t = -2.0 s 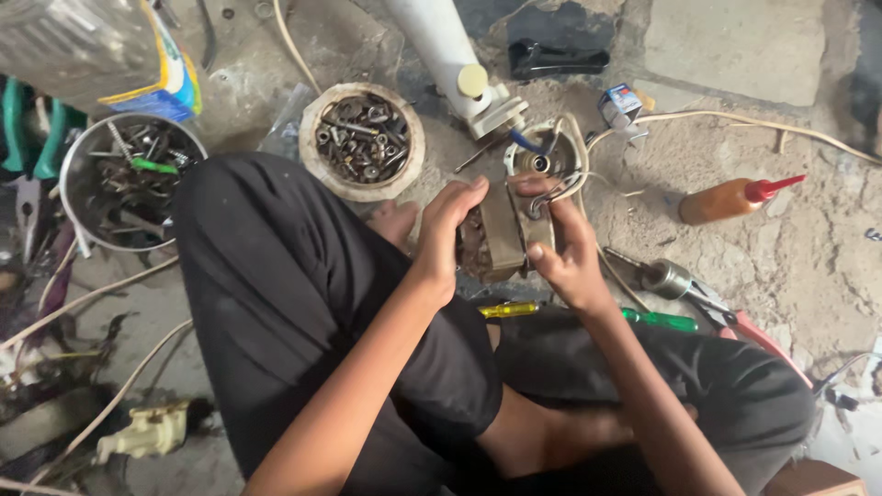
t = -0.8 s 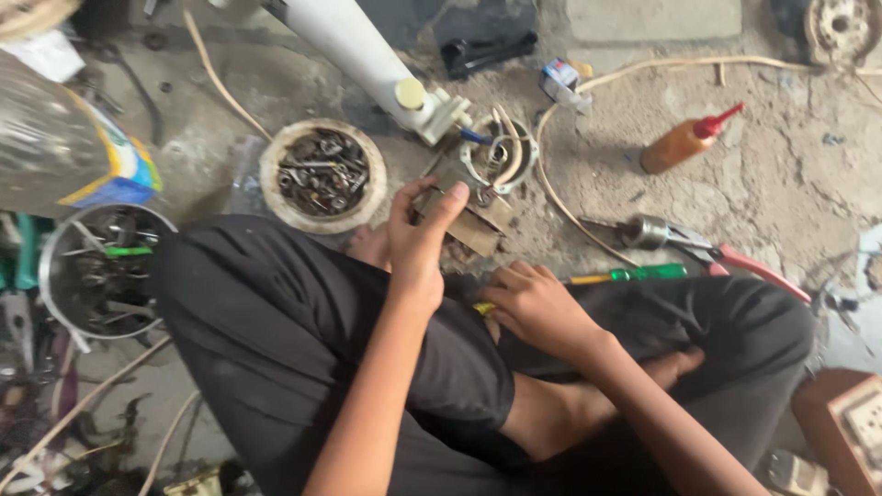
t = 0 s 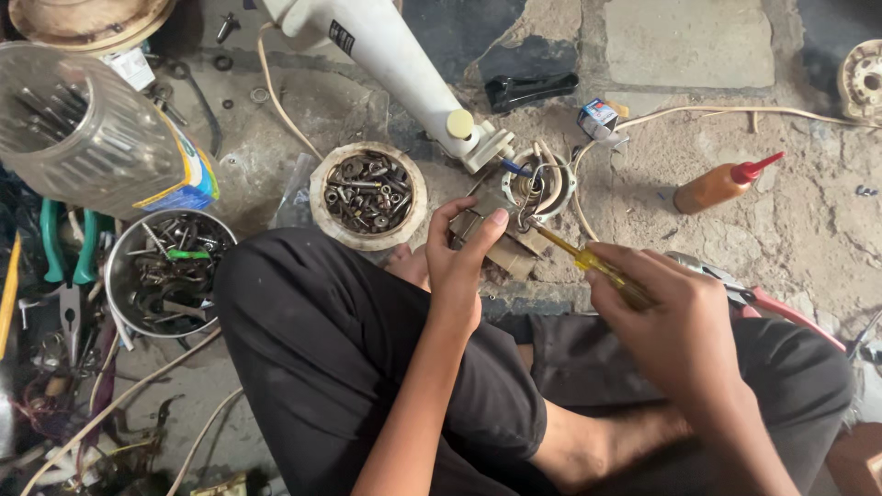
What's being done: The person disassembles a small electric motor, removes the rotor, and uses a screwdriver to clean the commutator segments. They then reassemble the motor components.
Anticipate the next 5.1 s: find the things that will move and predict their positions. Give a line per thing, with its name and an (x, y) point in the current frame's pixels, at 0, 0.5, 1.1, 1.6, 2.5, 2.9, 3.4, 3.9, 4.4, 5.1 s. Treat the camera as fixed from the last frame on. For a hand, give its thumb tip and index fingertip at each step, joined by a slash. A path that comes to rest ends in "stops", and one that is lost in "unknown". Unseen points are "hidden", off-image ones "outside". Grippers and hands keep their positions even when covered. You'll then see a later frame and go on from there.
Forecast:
motor stator with attached end cover: (502, 237) (495, 229) (502, 238) (506, 242) (510, 254) (507, 259) (506, 261) (508, 266) (512, 265) (545, 269)
yellow-handled screwdriver: (590, 262) (567, 267) (604, 238) (630, 312) (601, 293) stops
left hand: (496, 221)/(476, 200) (511, 225)/(475, 198) (505, 226)/(481, 202) (479, 213)/(477, 197) (488, 212)/(485, 233) (481, 210)/(475, 238) (487, 217)/(479, 240) (491, 222)/(479, 244) (496, 220)/(484, 236) (570, 318)/(526, 233)
right hand: (594, 279)/(597, 243) (568, 282)/(579, 260) (624, 250)/(610, 230) (646, 325)/(631, 303) (536, 232)/(513, 207) (531, 232)/(512, 212) (540, 239)/(511, 212) (540, 243)/(506, 216) (552, 244)/(514, 213) (603, 242)/(546, 230)

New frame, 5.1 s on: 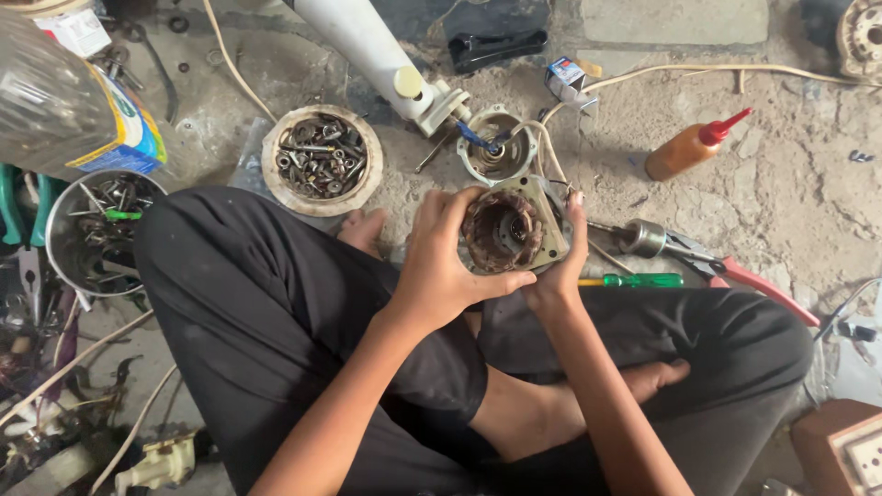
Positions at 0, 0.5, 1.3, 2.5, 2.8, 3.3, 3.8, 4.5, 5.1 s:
motor stator with attached end cover: (510, 229) (497, 219) (481, 240) (514, 250) (510, 244) (509, 220) (529, 235) (539, 284) (538, 270)
left hand: (525, 277)/(481, 188) (517, 260)/(474, 185) (483, 246)/(472, 206) (505, 232)/(499, 212) (510, 242)/(502, 214) (528, 250)/(477, 184) (559, 289)/(498, 200) (570, 259)/(543, 222) (563, 245)/(539, 214)
right hand: (577, 202)/(522, 190) (571, 186)/(529, 177) (535, 207)/(519, 159) (569, 227)/(541, 215) (569, 225)/(550, 210) (506, 228)/(541, 195) (570, 244)/(560, 189) (602, 267)/(548, 249) (583, 254)/(542, 231)

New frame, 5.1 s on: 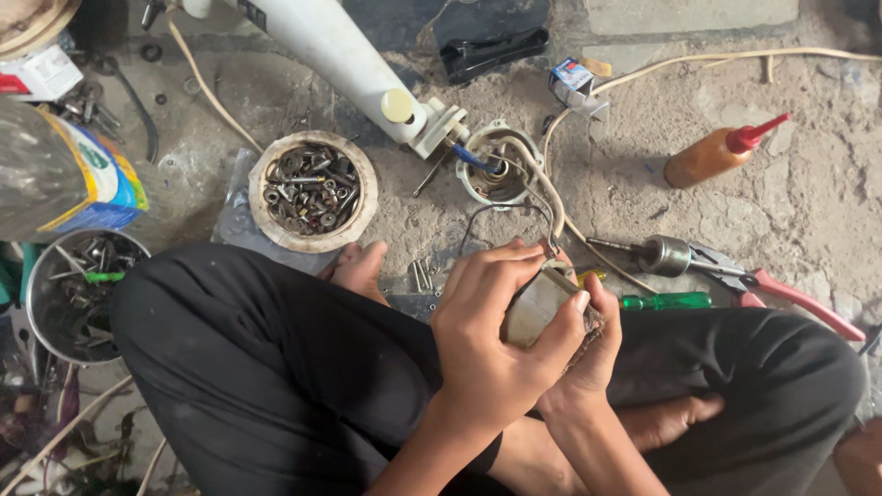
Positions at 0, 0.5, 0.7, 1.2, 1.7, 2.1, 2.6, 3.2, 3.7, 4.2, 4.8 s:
motor stator with attached end cover: (549, 311) (536, 313) (549, 304) (610, 331) (597, 294) (574, 312) (538, 290) (502, 286) (514, 263) (513, 266) (507, 270)
left hand: (573, 296)/(543, 263) (541, 302)/(527, 252) (552, 387)/(534, 247) (646, 442)/(599, 294) (603, 353)/(565, 257) (568, 352)/(540, 252) (510, 320)/(507, 269) (472, 254)/(479, 244) (475, 225)/(502, 245) (470, 221)/(487, 234) (475, 220)/(487, 243)
right hand: (600, 283)/(553, 256) (585, 279)/(552, 246) (599, 270)/(560, 250) (625, 285)/(582, 263) (646, 273)/(600, 249) (642, 291)/(614, 233) (570, 343)/(582, 268) (525, 267)/(530, 246) (541, 218)/(530, 226) (570, 264)/(523, 271) (557, 275)/(515, 274)

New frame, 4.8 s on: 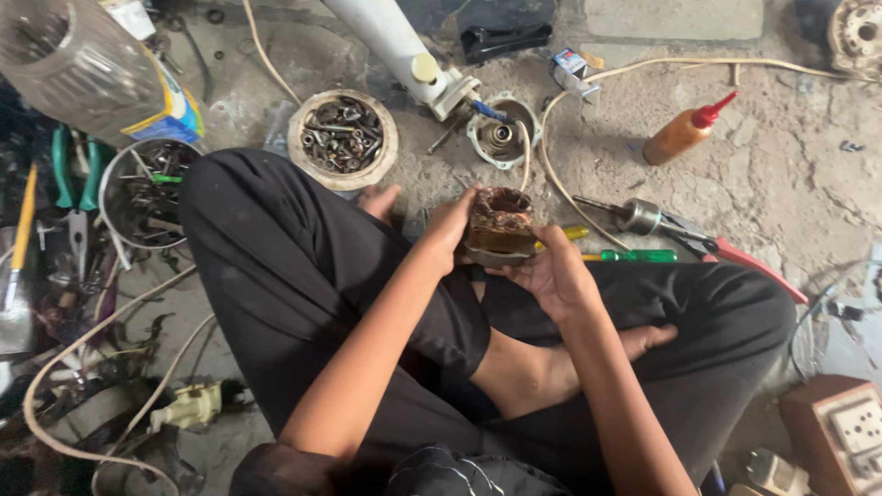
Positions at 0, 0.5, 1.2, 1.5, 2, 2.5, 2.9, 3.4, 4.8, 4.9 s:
metal rotor with shaft: (638, 216) (638, 216) (636, 219) (639, 205) (515, 226) (499, 221) (600, 265) (597, 231) (518, 245) (518, 242)
left hand: (477, 183)/(485, 209) (468, 174)/(501, 199) (469, 178)/(480, 185) (470, 176)/(482, 189) (472, 178)/(488, 195) (472, 176)/(482, 189) (468, 180)/(483, 195) (461, 177)/(480, 186) (483, 177)/(495, 191) (481, 178)/(492, 192)
right hand: (541, 227)/(507, 230) (532, 237)/(523, 211) (629, 243)/(638, 199) (626, 237)/(650, 183) (547, 255)/(539, 213) (523, 247)/(534, 227) (577, 293)/(622, 263) (575, 265)/(622, 206) (523, 219)/(522, 262) (524, 218)/(522, 261)

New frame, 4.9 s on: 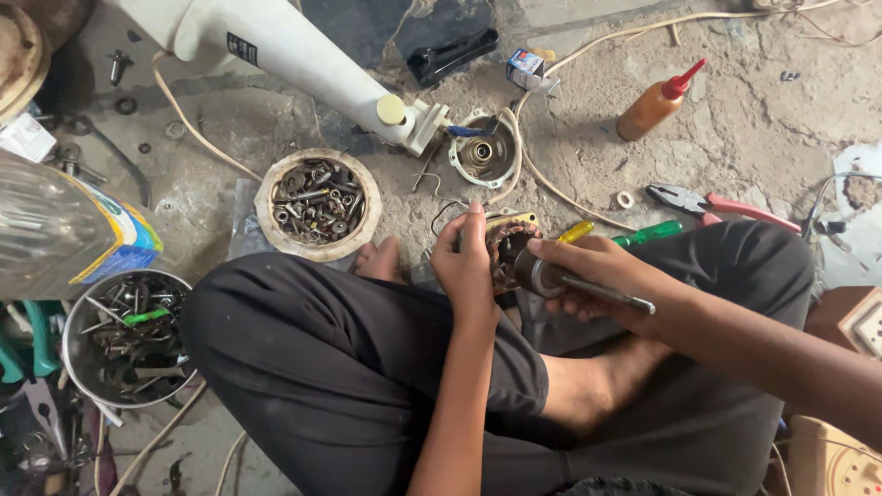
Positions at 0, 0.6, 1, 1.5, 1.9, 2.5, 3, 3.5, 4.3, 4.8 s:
metal rotor with shaft: (540, 270) (539, 261) (529, 263) (512, 258) (504, 255) (495, 256) (496, 255) (513, 254) (519, 265) (501, 264)
left hand: (473, 209)/(486, 218) (469, 209)/(484, 217) (474, 208)/(482, 214) (473, 213)/(483, 219) (472, 212)/(487, 221) (459, 217)/(481, 226) (458, 216)/(479, 225) (465, 213)/(474, 221) (475, 223)/(482, 225) (447, 232)/(467, 230)
right hand: (538, 242)/(545, 284) (554, 223)/(533, 270) (592, 296)/(586, 271) (533, 261)/(560, 257) (558, 257)/(531, 240) (514, 251)/(544, 224) (511, 247)/(523, 204) (531, 288)/(551, 216) (747, 188)/(718, 149) (572, 240)/(550, 224)

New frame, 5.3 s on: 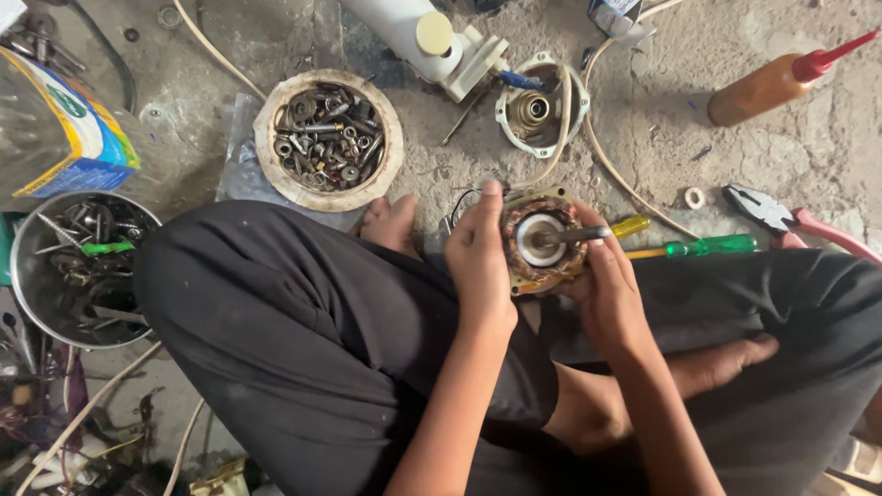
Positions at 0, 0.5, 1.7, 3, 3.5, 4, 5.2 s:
motor stator with attached end cover: (540, 242) (550, 246) (572, 247) (657, 235) (634, 228) (593, 239) (584, 250)
metal rotor with shaft: (542, 240) (565, 244) (589, 246) (668, 236) (650, 225) (617, 230) (629, 253)
left hand: (488, 185)/(510, 210) (525, 198)/(519, 210) (502, 196)/(543, 202) (587, 269)/(595, 246) (554, 214)/(541, 220) (584, 211)/(580, 202) (571, 207)/(575, 213)
right hand: (596, 238)/(572, 205) (607, 233)/(575, 211) (635, 229)/(598, 207) (673, 227)/(622, 220) (667, 225)/(616, 216) (639, 232)/(600, 211) (787, 238)/(731, 239)

